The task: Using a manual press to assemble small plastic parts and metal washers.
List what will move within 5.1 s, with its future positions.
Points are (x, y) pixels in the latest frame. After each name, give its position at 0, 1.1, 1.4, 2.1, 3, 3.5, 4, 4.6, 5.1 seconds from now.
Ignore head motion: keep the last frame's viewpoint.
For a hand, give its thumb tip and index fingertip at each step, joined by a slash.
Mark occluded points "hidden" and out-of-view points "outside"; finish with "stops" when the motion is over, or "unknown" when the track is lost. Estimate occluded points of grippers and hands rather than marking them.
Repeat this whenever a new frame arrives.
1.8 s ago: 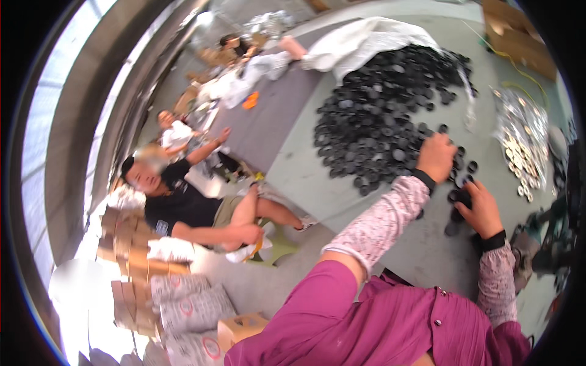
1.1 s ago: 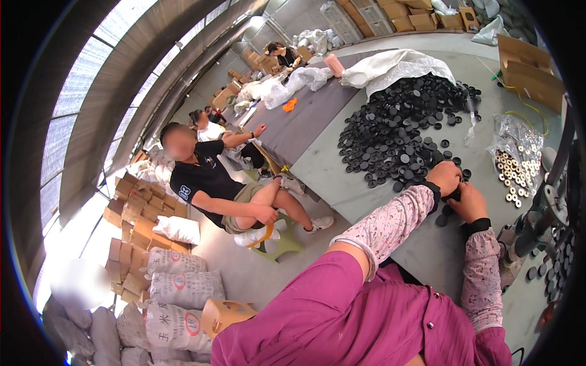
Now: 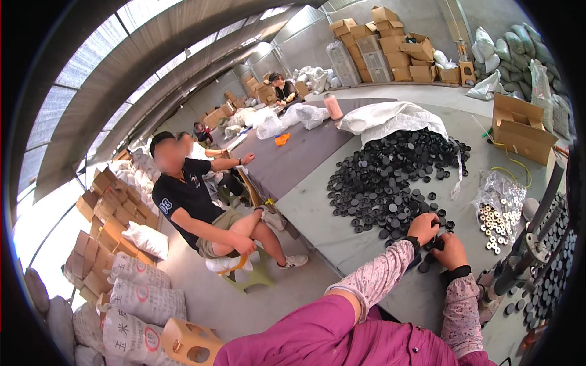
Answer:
left hand: (437, 225)/(435, 221) (438, 225)/(436, 219) (438, 225)/(436, 219) (438, 220)/(437, 220) (431, 265)/(433, 266) (435, 262)/(433, 263) stops
right hand: (433, 254)/(439, 242) (435, 251)/(441, 240) (435, 251)/(442, 241) (440, 250)/(446, 240) stops

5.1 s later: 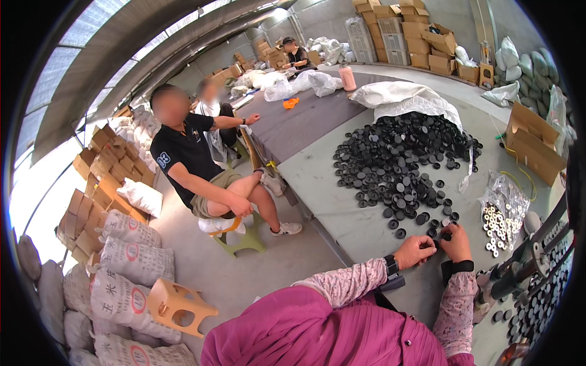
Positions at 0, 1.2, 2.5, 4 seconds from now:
left hand: (435, 250)/(433, 251) (436, 256)/(436, 250) (431, 236)/(431, 224) (281, 112)/(192, 20)
right hand: (442, 242)/(445, 233) (444, 241)/(447, 232) (435, 249)/(440, 238) (525, 321)/(509, 264)

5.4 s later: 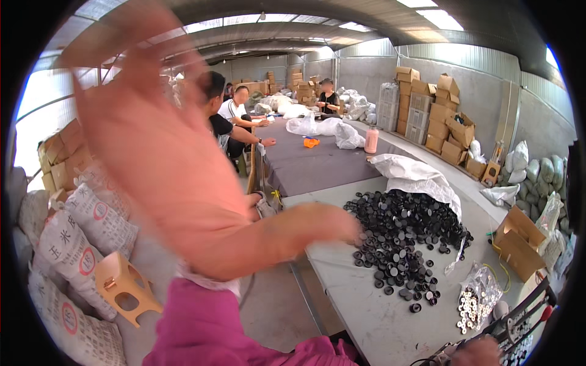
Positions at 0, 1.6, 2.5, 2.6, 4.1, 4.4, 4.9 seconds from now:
left hand: (343, 215)/(286, 140) (400, 330)/(406, 321) (412, 337)/(417, 332) stops
right hand: (448, 357)/(444, 351) (401, 333)/(408, 330) (413, 341)/(422, 327) stops

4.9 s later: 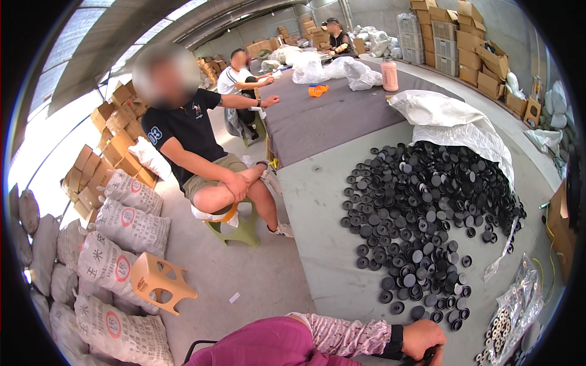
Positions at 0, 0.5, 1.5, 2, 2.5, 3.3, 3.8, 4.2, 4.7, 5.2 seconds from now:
black plastic cap: hidden hidden hidden (402, 354) (402, 354) (402, 354) (381, 351) stops
black plastic cap: hidden hidden hidden hidden hidden (410, 346) (410, 346) (408, 347) (394, 354) (394, 354)
black plastic cap: hidden hidden hidden hidden hidden (423, 363) (409, 357) stops
handful of black plastic caps: hidden hidden hidden hidden hidden hidden hidden (427, 336) (449, 294) (464, 292)
few black plastic caps: hidden hidden hidden hidden hidden hidden hidden hidden (427, 295) (408, 303)
left hand: (419, 355)/(431, 347) (419, 356)/(430, 347) (420, 355)/(430, 348) (422, 341)/(432, 331) (444, 303)/(445, 287) (390, 329)/(400, 308) (376, 356)/(389, 345) (414, 314)/(422, 303) (426, 302)/(431, 292) (428, 312)/(435, 300)
right hand: (422, 363)/(439, 345) (422, 363)/(439, 345) (421, 363)/(439, 345) (421, 361)/(435, 345) (405, 358)/(413, 357) (413, 363)/(421, 358) (408, 358)/(420, 351) (420, 339)/(431, 332) (445, 297)/(452, 289) (460, 292)/(465, 286)

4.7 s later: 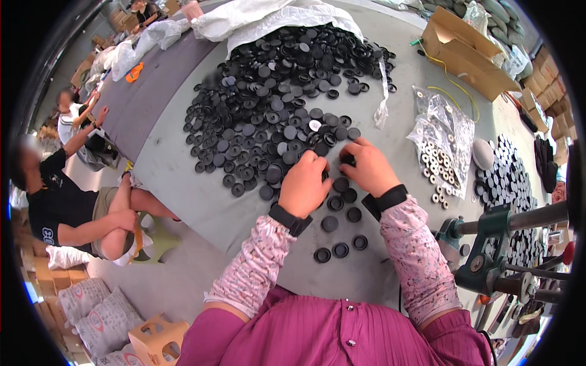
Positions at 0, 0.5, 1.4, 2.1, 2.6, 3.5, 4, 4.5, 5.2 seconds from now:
handful of black plastic caps: (348, 160) (366, 149) (359, 152) (358, 154) (354, 150) (356, 151) (355, 153) (345, 152) (344, 123)
few black plastic caps: (324, 175) (310, 194) (285, 228) (296, 206) (294, 203) (295, 204) (294, 206) (288, 174) hidden
left hand: (329, 182)/(325, 169) (341, 189)/(338, 174) (296, 235)/(289, 227) (308, 218)/(303, 202) (306, 216)/(302, 198) (307, 217)/(304, 200) (306, 219)/(303, 202) (297, 182)/(291, 168) (342, 138)/(334, 109)
right hand: (345, 165)/(347, 154) (361, 151)/(363, 142) (354, 165)/(352, 151) (356, 170)/(352, 153) (353, 165)/(348, 148) (355, 167)/(350, 149) (354, 167)/(349, 150) (338, 159)/(337, 153) (346, 131)/(344, 110)

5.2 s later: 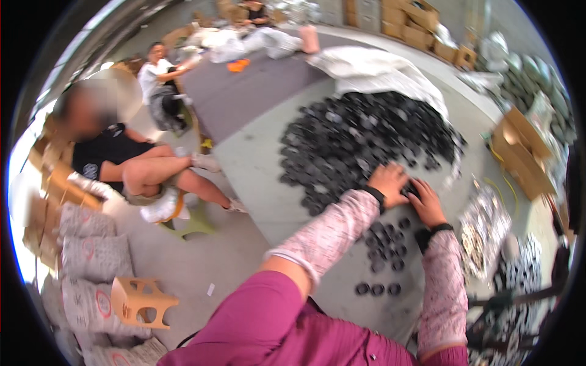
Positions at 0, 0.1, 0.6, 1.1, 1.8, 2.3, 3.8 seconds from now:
handful of black plastic caps: (409, 189) (405, 200) (417, 248) (414, 233) (415, 237) hidden hidden
left hand: (404, 201)/(405, 175) (392, 206)/(400, 185) (372, 259)/(379, 243) (398, 244)/(404, 233) (348, 250)/(348, 237) (402, 248)/(407, 233) (414, 261)/(418, 252)
right hand: (409, 197)/(412, 179) (405, 210)/(408, 185) (416, 258)/(420, 239) (413, 236)/(414, 225) (405, 245)/(410, 232) (450, 259)/(455, 246) (424, 271)/(425, 260)

